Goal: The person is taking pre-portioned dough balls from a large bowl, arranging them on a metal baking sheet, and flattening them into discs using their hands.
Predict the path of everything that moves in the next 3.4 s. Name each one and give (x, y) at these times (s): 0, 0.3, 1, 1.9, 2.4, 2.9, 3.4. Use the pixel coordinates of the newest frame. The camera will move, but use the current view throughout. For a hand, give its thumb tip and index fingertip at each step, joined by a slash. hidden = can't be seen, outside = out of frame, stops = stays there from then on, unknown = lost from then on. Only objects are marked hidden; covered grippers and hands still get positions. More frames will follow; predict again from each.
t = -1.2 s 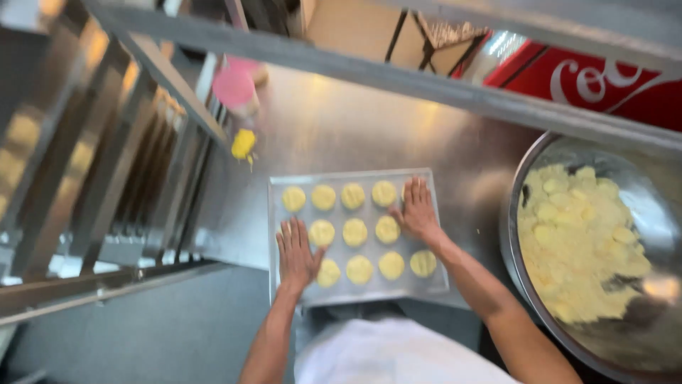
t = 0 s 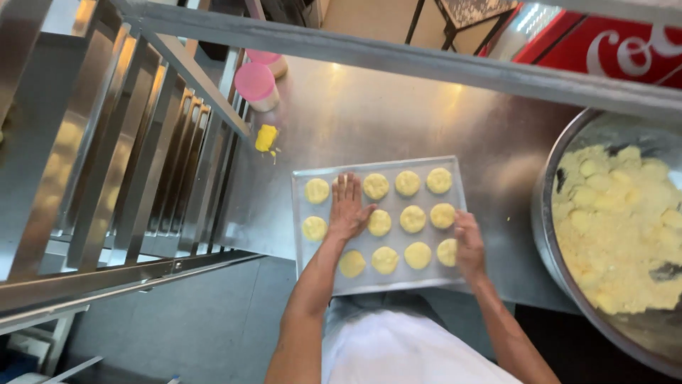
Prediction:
metal baking sheet with dough discs: (380, 225) (382, 227) (384, 261) outside outside outside outside
left hand: (376, 207)/(356, 180) (372, 204)/(356, 179) (375, 325)/(377, 306) outside outside outside outside
right hand: (458, 230)/(454, 219) (465, 265)/(476, 258) (484, 383)/(481, 369) outside (305, 369)/(308, 351) (285, 353)/(291, 338) (326, 357)/(330, 348)

